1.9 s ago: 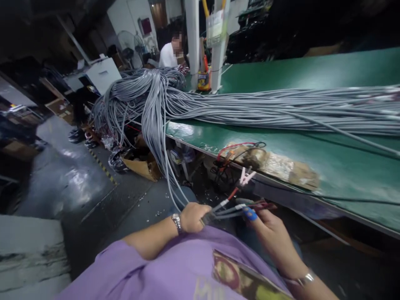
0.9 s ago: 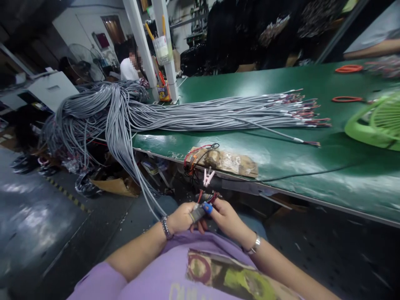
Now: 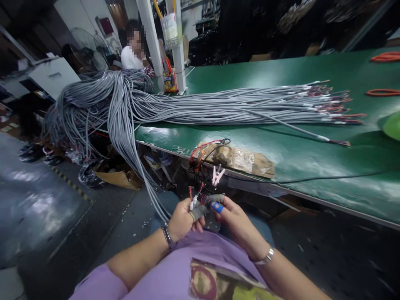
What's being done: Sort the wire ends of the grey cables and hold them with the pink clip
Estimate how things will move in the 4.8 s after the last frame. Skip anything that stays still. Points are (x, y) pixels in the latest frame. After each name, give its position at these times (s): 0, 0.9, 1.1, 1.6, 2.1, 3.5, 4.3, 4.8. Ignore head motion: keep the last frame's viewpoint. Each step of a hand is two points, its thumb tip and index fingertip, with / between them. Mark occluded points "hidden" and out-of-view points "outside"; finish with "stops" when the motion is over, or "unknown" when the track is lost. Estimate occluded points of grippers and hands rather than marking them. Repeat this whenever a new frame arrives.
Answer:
bunch of grey cables with coloured wire ends: (194, 206) (191, 198) (192, 201) (198, 206) (196, 207) (194, 200) (199, 190) (200, 192)
left hand: (209, 206)/(201, 212) (205, 198)/(199, 204) (209, 202)/(201, 207) (216, 208)/(205, 213) (212, 209)/(202, 212) (213, 203)/(199, 208) (219, 193)/(211, 199) (218, 195)/(211, 199)
right hand: (209, 202)/(208, 205) (208, 198)/(212, 205) (205, 199)/(205, 199) (209, 197)/(212, 201) (205, 204)/(209, 209) (204, 199)/(208, 194) (217, 166)/(208, 176) (217, 165)/(208, 173)

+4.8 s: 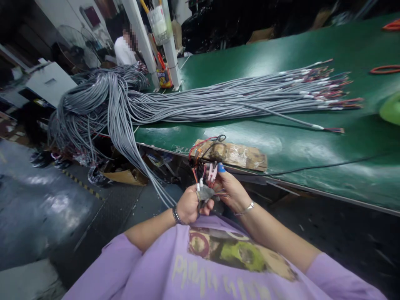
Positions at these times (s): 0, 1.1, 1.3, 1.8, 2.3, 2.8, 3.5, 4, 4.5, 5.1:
bunch of grey cables with coloured wire ends: (200, 187) (199, 188) (199, 189) (197, 187) (198, 188) (193, 189) (195, 190) (194, 191) (194, 193) (197, 188)
left hand: (216, 190)/(210, 193) (216, 188)/(209, 191) (215, 189)/(208, 193) (212, 185)/(207, 189) (212, 186)/(206, 191) (207, 187)/(202, 193) (210, 189)/(200, 194) (206, 189)/(200, 195) (209, 194)/(200, 199) (211, 185)/(204, 192)
right hand: (214, 162)/(207, 169) (214, 163)/(207, 169) (217, 160)/(208, 169) (215, 164)/(210, 171) (215, 164)/(208, 169) (215, 165)/(211, 174) (210, 183)/(208, 186) (208, 186)/(208, 187) (207, 186)/(208, 188) (217, 164)/(207, 171)

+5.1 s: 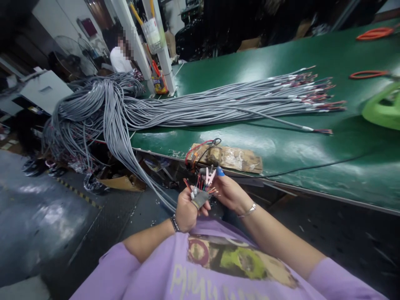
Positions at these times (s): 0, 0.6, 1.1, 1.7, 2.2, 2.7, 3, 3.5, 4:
left hand: (208, 190)/(202, 197) (208, 192)/(201, 198) (209, 191)/(200, 197) (210, 198)/(200, 201) (215, 203)/(204, 206) (210, 192)/(199, 198) (212, 188)/(204, 193) (211, 194)/(203, 201) (205, 192)/(198, 198)
right hand: (214, 168)/(204, 175) (220, 167)/(202, 176) (214, 172)/(207, 182) (203, 195)/(205, 198) (204, 190)/(209, 193) (213, 172)/(208, 182) (214, 171)/(209, 187) (204, 192)/(204, 193) (209, 183)/(208, 185)

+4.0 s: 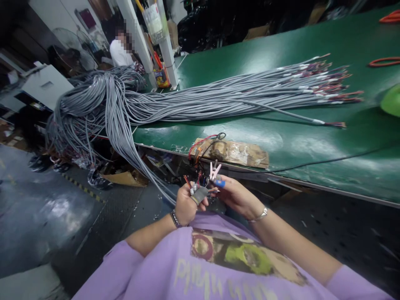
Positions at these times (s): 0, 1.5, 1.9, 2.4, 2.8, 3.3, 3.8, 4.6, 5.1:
bunch of grey cables with coloured wire ends: (194, 189) (198, 192) (200, 195) (190, 188) (192, 190) (193, 189) (192, 189) (189, 188) (196, 192)
left hand: (208, 187)/(202, 193) (215, 190)/(208, 199) (218, 198)/(213, 208) (204, 184)/(204, 192) (208, 189)/(206, 198) (208, 186)/(205, 195) (207, 186)/(204, 194) (202, 184)/(200, 191) (213, 194)/(205, 199)
right hand: (213, 178)/(211, 180) (215, 186)/(213, 188) (208, 191)/(211, 193) (206, 186)/(212, 191) (203, 186)/(206, 190) (204, 183)/(210, 189) (209, 178)/(215, 185) (206, 189)/(213, 195) (209, 189)/(208, 181)

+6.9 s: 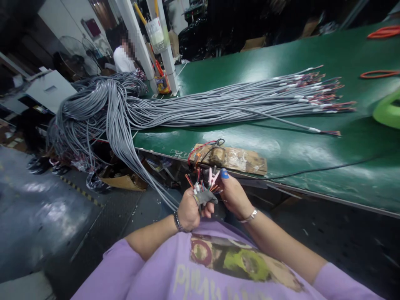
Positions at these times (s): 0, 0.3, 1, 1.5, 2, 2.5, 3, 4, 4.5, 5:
right hand: (221, 169)/(212, 182) (216, 165)/(206, 177) (216, 170)/(210, 178) (215, 168)/(207, 174) (213, 168)/(208, 173) (214, 169)/(207, 176) (214, 168)/(208, 174) (207, 193)/(211, 198) (217, 171)/(208, 180) unknown

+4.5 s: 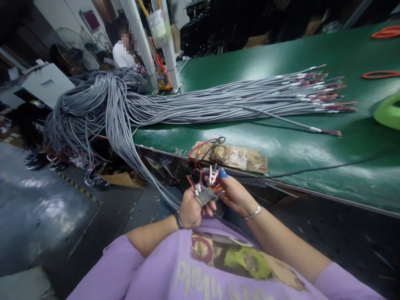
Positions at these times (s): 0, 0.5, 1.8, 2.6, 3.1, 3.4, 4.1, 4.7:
left hand: (213, 188)/(210, 195) (214, 188)/(210, 194) (212, 189)/(206, 196) (214, 195)/(207, 201) (215, 198)/(208, 203) (210, 194)/(204, 200) (207, 194)/(207, 202) (213, 196)/(205, 200)

